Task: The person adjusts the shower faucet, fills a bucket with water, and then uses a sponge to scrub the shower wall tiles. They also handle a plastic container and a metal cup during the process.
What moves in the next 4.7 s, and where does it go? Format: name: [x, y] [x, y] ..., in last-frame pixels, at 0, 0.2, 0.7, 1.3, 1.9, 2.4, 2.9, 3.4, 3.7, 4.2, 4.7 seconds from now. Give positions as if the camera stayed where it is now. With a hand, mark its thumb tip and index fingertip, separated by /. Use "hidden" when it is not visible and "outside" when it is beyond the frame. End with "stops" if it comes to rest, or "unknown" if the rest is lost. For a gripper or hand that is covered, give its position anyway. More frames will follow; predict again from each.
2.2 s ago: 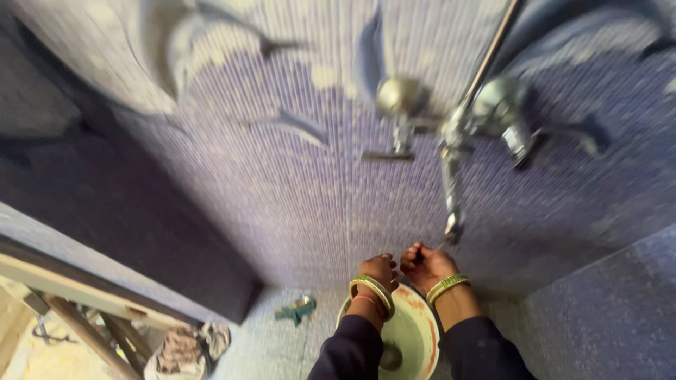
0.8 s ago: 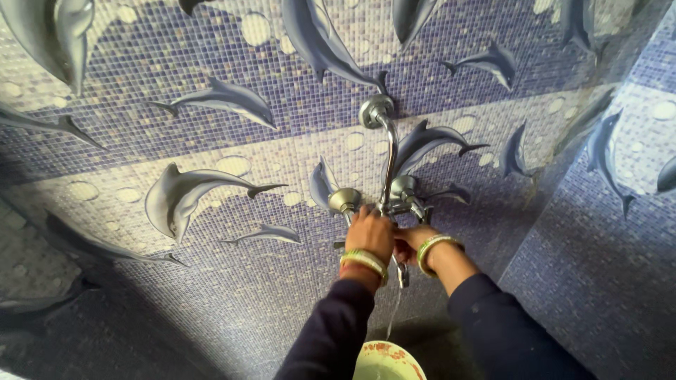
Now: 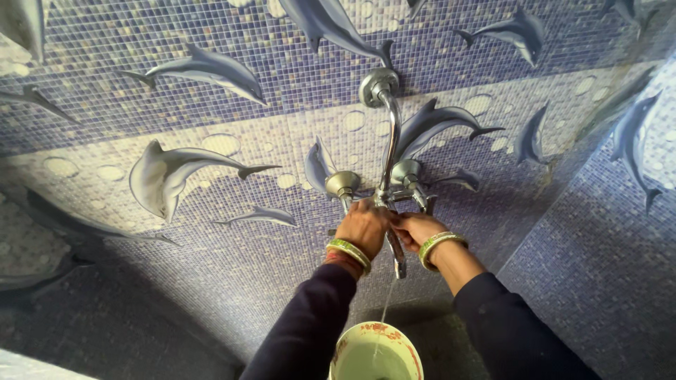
chrome tap handle: [334, 232] [339, 225] [350, 210] [345, 208] [343, 211] [340, 212] [344, 211] [352, 214] [346, 219] stops
left hand: [379, 221]/[380, 214] [360, 210]/[351, 198] [334, 198]/[350, 207] [354, 214]/[347, 217] [348, 218]/[346, 224] [349, 219]/[345, 224] [353, 200]/[353, 223] [326, 205]/[360, 212] [336, 203]/[368, 221] [396, 215]/[384, 211] [380, 216]/[373, 215]
right hand: [391, 215]/[398, 229] [385, 213]/[394, 230] [373, 225]/[385, 225] [372, 244]/[384, 237] [372, 247]/[384, 240] [371, 246]/[382, 239] [374, 244]/[385, 238] [376, 240]/[387, 234] [380, 236]/[388, 229] [382, 228]/[386, 225] [389, 216]/[385, 238]

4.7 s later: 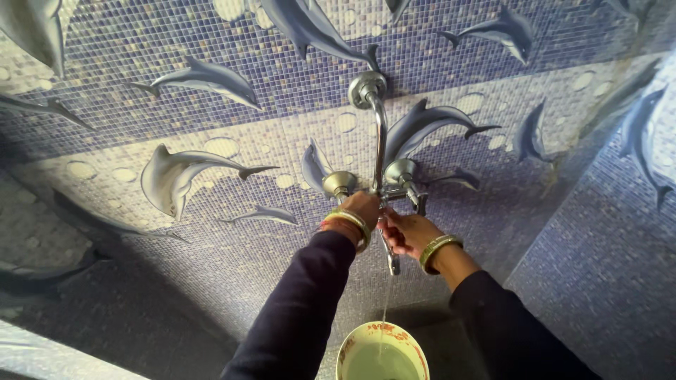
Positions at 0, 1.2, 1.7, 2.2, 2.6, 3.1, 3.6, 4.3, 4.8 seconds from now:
chrome tap handle: [421, 204] [421, 204] [421, 204] [421, 204] [421, 204] [421, 204] [421, 204] [421, 204] [417, 217]
left hand: [381, 211]/[374, 210] [370, 217]/[363, 231] [370, 202]/[362, 220] [373, 210]/[363, 206] [379, 207]/[368, 209] [398, 205]/[384, 200] [384, 200]/[382, 197] [396, 205]/[392, 204] [393, 215]/[393, 218]
right hand: [389, 210]/[385, 231] [371, 217]/[374, 238] [363, 230]/[384, 243] [383, 228]/[386, 229] [378, 223]/[384, 222] [374, 218]/[384, 224] [367, 214]/[376, 215] [367, 230]/[375, 249] [402, 206]/[411, 213]

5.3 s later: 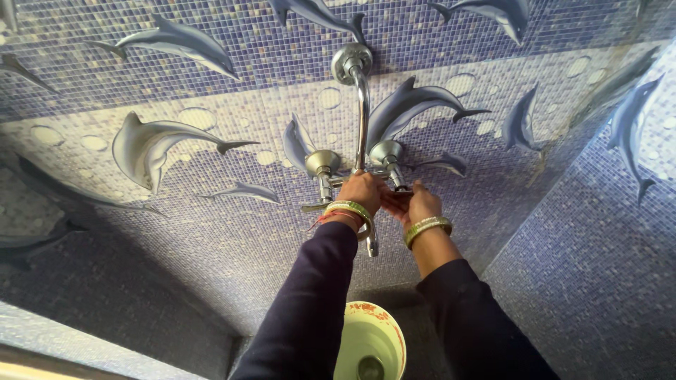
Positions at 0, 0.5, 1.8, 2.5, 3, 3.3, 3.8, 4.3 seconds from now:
chrome tap handle: [402, 193] [411, 195] [394, 142] stops
left hand: [382, 188]/[382, 188] [386, 187]/[381, 189] [370, 179]/[367, 177] [370, 185]/[371, 184] [371, 187]/[371, 183] [372, 185]/[372, 180] [374, 199]/[383, 202] [352, 196]/[348, 195]
right hand: [420, 181]/[401, 188] [397, 186]/[395, 193] [376, 178]/[390, 188] [368, 174]/[390, 184] [370, 176]/[388, 175] [374, 172]/[393, 170] [392, 199]/[390, 197] [389, 195]/[386, 187]

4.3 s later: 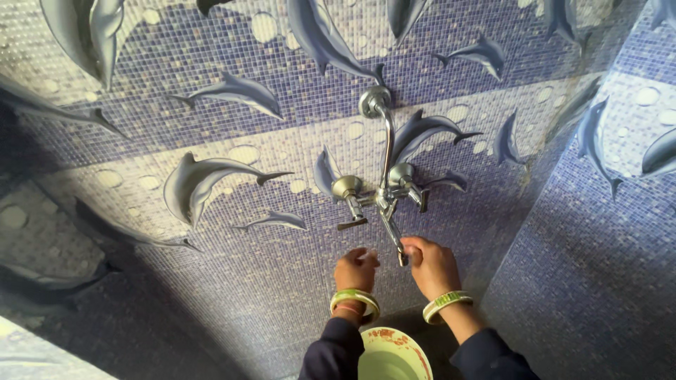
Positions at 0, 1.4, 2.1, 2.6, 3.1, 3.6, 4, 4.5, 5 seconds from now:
white bucket with red stains: [393, 357] [393, 357] [393, 357] [393, 357] [393, 357] [393, 357] [393, 357] [262, 335] [249, 321]
left hand: [372, 250]/[366, 249] [397, 222]/[406, 206] [404, 217]/[404, 218] [402, 222]/[401, 224] [371, 274]/[363, 260] [302, 351]/[298, 343] outside outside/[239, 374] [234, 365]/[229, 369]
right hand: [410, 246]/[405, 239] [397, 231]/[402, 230] [396, 245]/[407, 231] [398, 249]/[401, 234] [384, 270]/[385, 244] [326, 339]/[330, 309] outside/[302, 377] outside/[243, 378] outside/[241, 379]

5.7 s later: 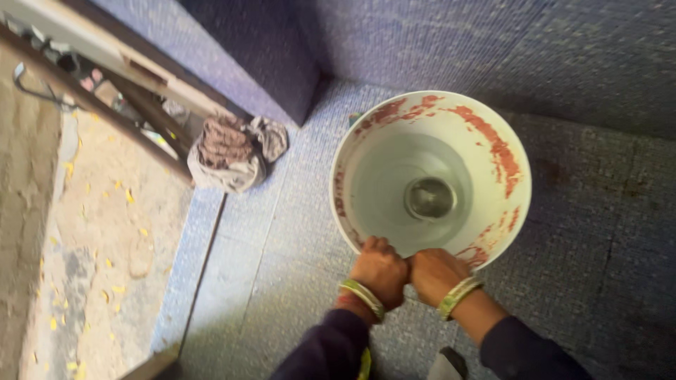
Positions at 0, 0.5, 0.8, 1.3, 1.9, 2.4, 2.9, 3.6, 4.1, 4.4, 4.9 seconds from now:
white bucket with red stains: [431, 184] [388, 210] [373, 192] [352, 174] [383, 184] [408, 158] [425, 152] [452, 143] [463, 191] stops
small steel pot: [430, 198] [430, 198] [430, 198] [391, 182] [364, 216] [429, 194] [444, 192] [502, 161] [474, 142] [533, 188] outside
left hand: [398, 279]/[393, 271] [353, 227]/[347, 221] [340, 216]/[339, 209] [348, 207]/[345, 195] [352, 213]/[350, 204] [344, 203]/[349, 197] [346, 204]/[354, 196] [369, 190]/[354, 188] [357, 139]/[343, 121] [368, 113]/[356, 108] outside
right hand: [421, 277]/[414, 277] [370, 246]/[359, 236] [382, 232]/[383, 221] [393, 218]/[398, 212] [368, 227]/[369, 210] [424, 231]/[423, 221] [431, 207]/[437, 214] [451, 180]/[456, 183] [444, 131]/[444, 135] [496, 173]/[489, 169] outside

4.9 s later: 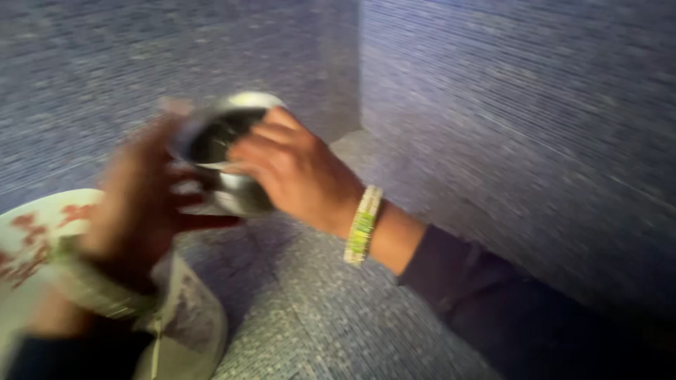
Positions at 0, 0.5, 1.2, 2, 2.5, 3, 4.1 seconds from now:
small steel pot: [235, 153] [370, 246] [361, 261] [388, 252] stops
clear plastic container: hidden hidden hidden outside outside outside [498, 224]
blue container lid: hidden hidden hidden outside outside outside [518, 204]
left hand: [168, 120]/[207, 143] [363, 252]/[358, 240] [355, 271]/[346, 253] [521, 188]/[520, 188] outside outside [512, 236]/[472, 200]
right hand: [240, 170]/[237, 164] [383, 269]/[376, 261] [408, 298]/[376, 278] [555, 167]/[571, 98] outside outside [495, 227]/[534, 205]

